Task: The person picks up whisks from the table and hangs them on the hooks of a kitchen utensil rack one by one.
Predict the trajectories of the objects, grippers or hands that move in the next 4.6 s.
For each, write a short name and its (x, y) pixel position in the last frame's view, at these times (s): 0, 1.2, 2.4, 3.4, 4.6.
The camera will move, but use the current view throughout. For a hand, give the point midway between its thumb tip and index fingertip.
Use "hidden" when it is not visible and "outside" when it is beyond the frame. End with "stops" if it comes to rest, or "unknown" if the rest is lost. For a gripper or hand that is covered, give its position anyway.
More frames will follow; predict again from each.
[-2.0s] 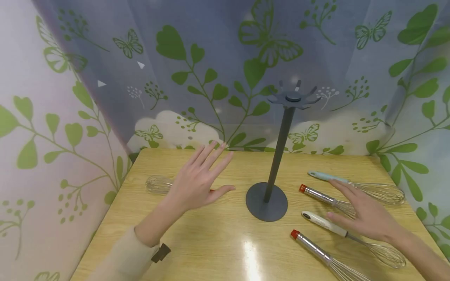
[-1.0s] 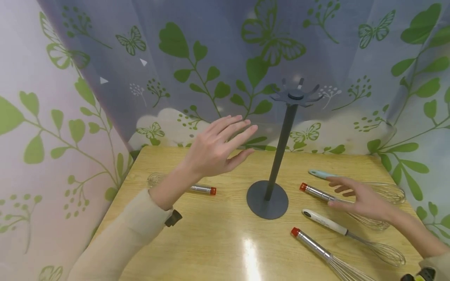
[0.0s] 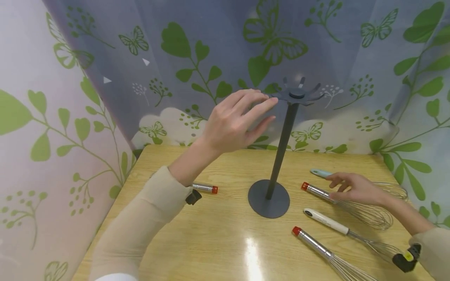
left hand: (274, 110) (287, 104) stops
right hand: (322, 186) (315, 183) (310, 183) (307, 187) (312, 179)

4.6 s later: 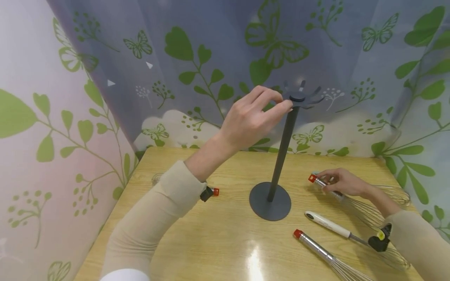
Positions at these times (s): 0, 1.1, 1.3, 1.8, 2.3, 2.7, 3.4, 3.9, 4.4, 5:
steel whisk with red cap: (336, 193) (328, 184) (324, 181) (320, 179) (317, 175) (315, 174) (312, 173) (311, 173) stops
right hand: (314, 181) (309, 167) (307, 165) (306, 163) (306, 159) (305, 156) (304, 153) (303, 153) (303, 151) (304, 148)

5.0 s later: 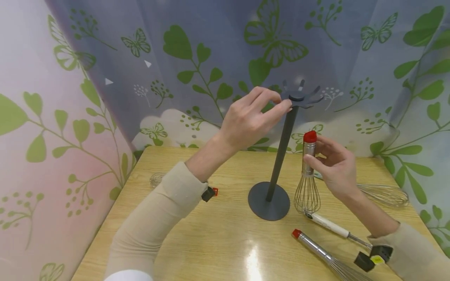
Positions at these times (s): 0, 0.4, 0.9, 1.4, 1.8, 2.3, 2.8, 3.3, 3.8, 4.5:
steel whisk with red cap: (308, 170) (310, 170) (308, 167) (308, 167) (309, 162) (308, 160) stops
right hand: (303, 147) (306, 146) (305, 144) (305, 142) (309, 133) (307, 130) (309, 128) stops

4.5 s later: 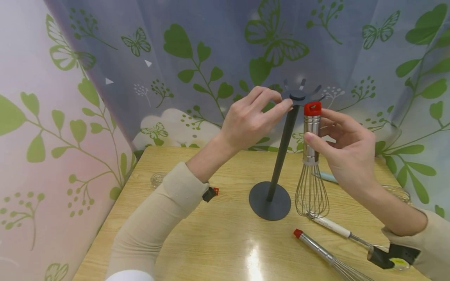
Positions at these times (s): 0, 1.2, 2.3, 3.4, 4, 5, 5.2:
steel whisk with red cap: (311, 158) (308, 157) (296, 149) (291, 145) stops
right hand: (307, 125) (303, 125) (294, 124) (291, 122) (296, 129) (305, 150) (306, 153)

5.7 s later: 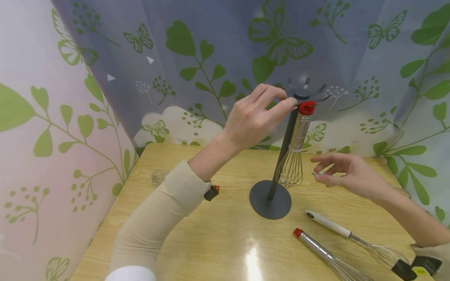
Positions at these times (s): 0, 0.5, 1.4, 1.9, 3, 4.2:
right hand: (310, 167) (315, 178) (320, 195) (319, 202) (319, 212) (317, 215)

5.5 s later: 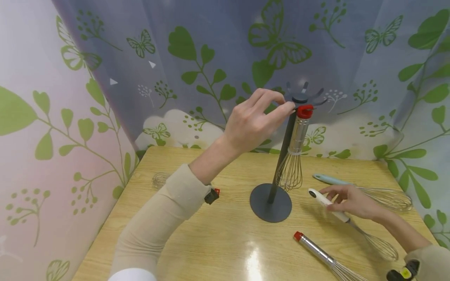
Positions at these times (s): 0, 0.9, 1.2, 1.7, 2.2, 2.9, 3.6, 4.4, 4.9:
white-handled whisk: (346, 219) (333, 203) (330, 199) (325, 193) (322, 187) (319, 178) (317, 171) (320, 162) (323, 157)
right hand: (318, 197) (312, 180) (311, 176) (310, 169) (311, 162) (313, 153) (314, 146) (318, 137) (320, 132)

